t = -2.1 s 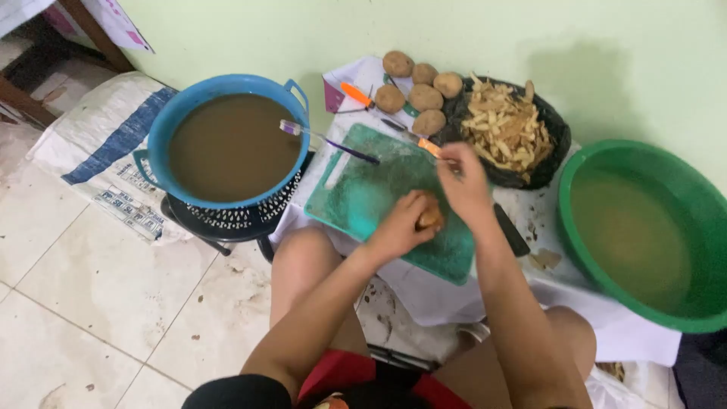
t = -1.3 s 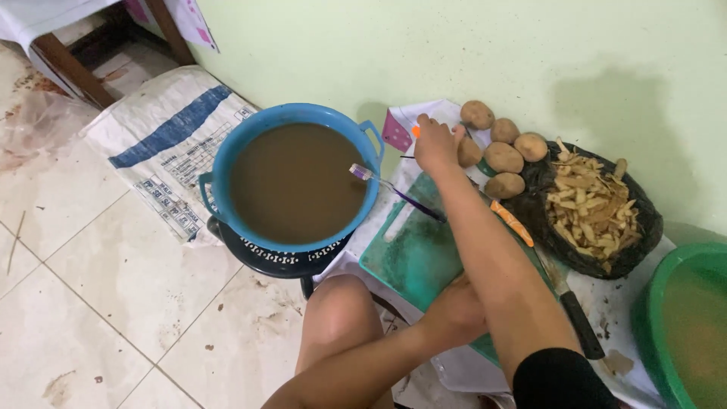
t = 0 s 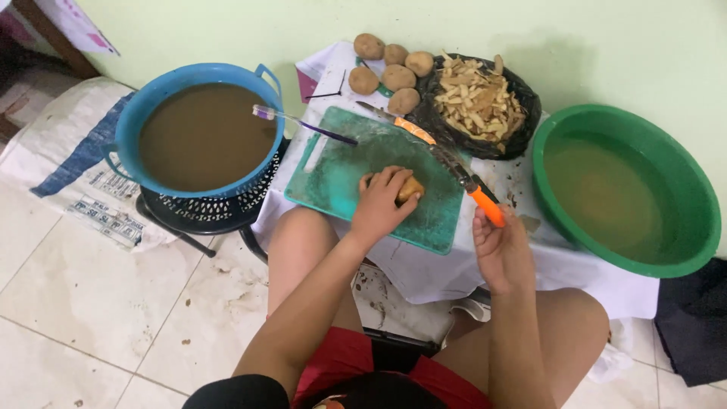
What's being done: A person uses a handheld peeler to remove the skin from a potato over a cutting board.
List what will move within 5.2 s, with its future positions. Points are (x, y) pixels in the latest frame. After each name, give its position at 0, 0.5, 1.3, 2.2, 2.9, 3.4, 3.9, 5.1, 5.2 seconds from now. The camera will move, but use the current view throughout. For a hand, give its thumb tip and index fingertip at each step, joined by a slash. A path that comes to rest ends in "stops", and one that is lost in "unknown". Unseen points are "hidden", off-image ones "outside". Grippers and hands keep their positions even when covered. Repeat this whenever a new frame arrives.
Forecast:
orange-handled peeler: (471, 189) (471, 192) (472, 193) (465, 205) (445, 205) (415, 200) (412, 199) (410, 193) (410, 192)
left hand: (417, 196)/(411, 174) (418, 195)/(411, 175) (418, 194)/(410, 174) (417, 194)/(404, 169) (400, 191)/(404, 165) (388, 170)/(401, 165) (386, 166)/(406, 164) stops
right hand: (507, 212)/(501, 212) (504, 224)/(487, 220) (509, 228)/(485, 221) (454, 237)/(450, 219) (438, 214)/(444, 213) (414, 213)/(416, 206) (414, 212)/(417, 203) (407, 204)/(416, 195) (406, 206)/(415, 194)

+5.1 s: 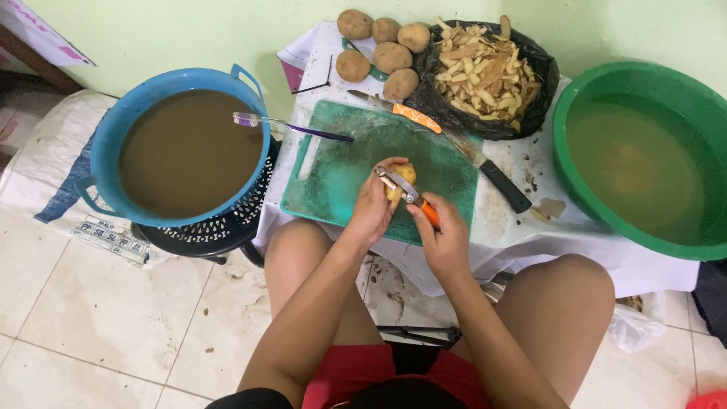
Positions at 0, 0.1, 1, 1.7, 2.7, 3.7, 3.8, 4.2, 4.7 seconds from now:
orange-handled peeler: (415, 199) (414, 198) (421, 186) (430, 182) (409, 196) (411, 199) (411, 198) (415, 191) (419, 182)
right hand: (412, 207)/(422, 194) (412, 209)/(421, 194) (422, 201)/(425, 177) (434, 192)/(439, 172) (407, 207)/(423, 170) (407, 206)/(414, 174) (408, 206)/(414, 174) (413, 201)/(418, 172) (419, 193)/(419, 174)

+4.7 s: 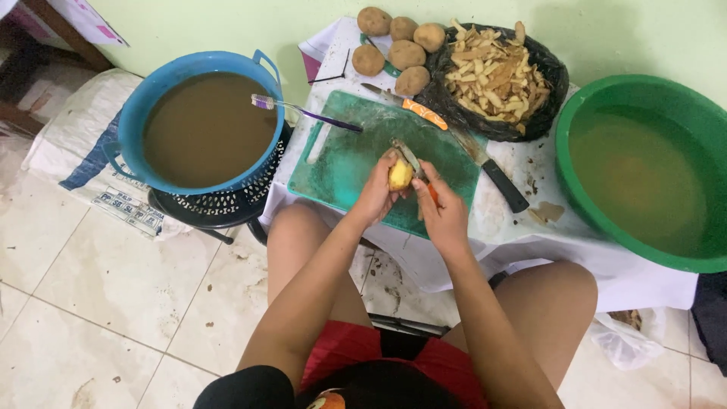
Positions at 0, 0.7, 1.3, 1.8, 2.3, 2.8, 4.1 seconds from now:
orange-handled peeler: (419, 173) (419, 188) (427, 180) (429, 180) (428, 178) (427, 177) (438, 162)
left hand: (397, 153)/(408, 162) (391, 151)/(417, 154) (396, 155)/(411, 170) (397, 158)/(409, 169) (394, 155)/(405, 168) (397, 156)/(412, 167) (375, 152)/(397, 144)
right hand: (418, 183)/(420, 165) (411, 196)/(424, 163) (425, 190)/(430, 167) (425, 186)/(430, 164) (426, 190)/(426, 168) (432, 188)/(430, 169) (441, 171)/(442, 161)

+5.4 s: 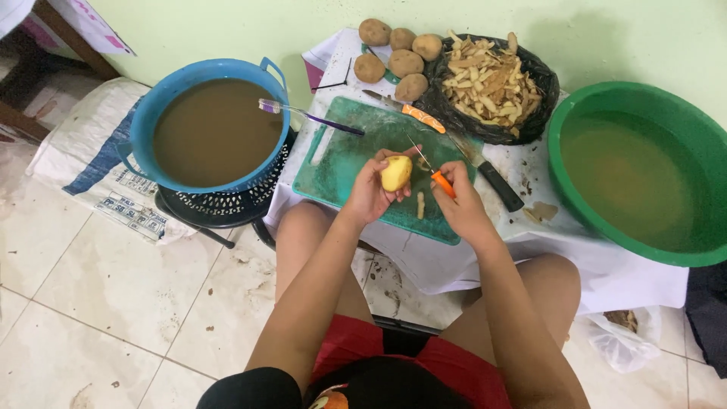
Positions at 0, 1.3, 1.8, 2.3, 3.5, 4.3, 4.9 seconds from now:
orange-handled peeler: (432, 170) (446, 174) (423, 179) (415, 186) (419, 178) (418, 185) (425, 179)
left hand: (389, 157)/(398, 155) (385, 161)/(388, 150) (385, 148)/(407, 144) (378, 145)/(402, 145) (386, 151)/(407, 153) (383, 148)/(403, 148) (392, 155)/(408, 159)
right hand: (438, 186)/(442, 175) (454, 187)/(445, 181) (429, 186)/(433, 171) (412, 195)/(425, 164) (415, 186)/(419, 160) (417, 192)/(431, 156) (426, 187)/(430, 163)

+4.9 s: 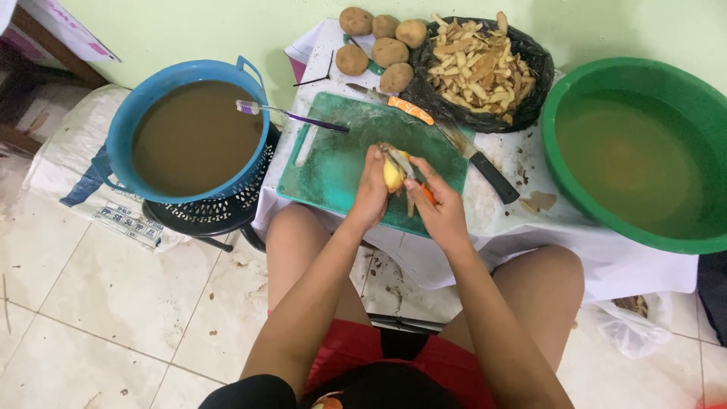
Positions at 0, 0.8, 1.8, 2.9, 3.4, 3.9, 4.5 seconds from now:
orange-handled peeler: (411, 176) (407, 180) (406, 181) (412, 175) (417, 172) (412, 178) (436, 159)
right hand: (412, 185)/(415, 159) (403, 187)/(409, 154) (401, 189)/(413, 154) (410, 183)/(415, 156) (413, 181)/(419, 158) (410, 185)/(423, 149) (433, 168)/(449, 146)

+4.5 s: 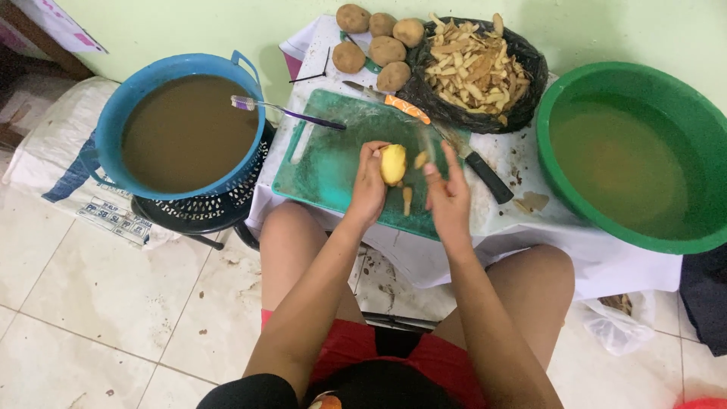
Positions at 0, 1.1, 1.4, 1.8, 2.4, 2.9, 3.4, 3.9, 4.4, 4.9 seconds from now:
potato: (393, 164) (394, 172) (394, 173) (393, 173) (393, 176) (390, 176) (393, 175) (381, 156) (373, 161) (378, 157)
orange-handled peeler: (432, 159) (411, 180) (409, 182) (407, 181) (412, 172) (410, 178) (414, 175) (423, 159) (416, 165) (401, 180)
left hand: (374, 151)/(388, 147) (376, 158)/(394, 151) (373, 158)/(401, 156) (371, 158)/(395, 153) (373, 158)/(388, 156) (374, 159)/(384, 159) (376, 158)/(385, 159) (357, 144)/(382, 137) (349, 145)/(368, 149) (352, 141)/(381, 147)
right hand: (430, 168)/(445, 147) (407, 185)/(409, 159) (407, 189)/(411, 159) (402, 190)/(409, 158) (414, 182)/(412, 162) (411, 184)/(407, 161) (417, 178)/(412, 161) (425, 167)/(427, 153) (418, 175)/(419, 177) (400, 192)/(412, 192)

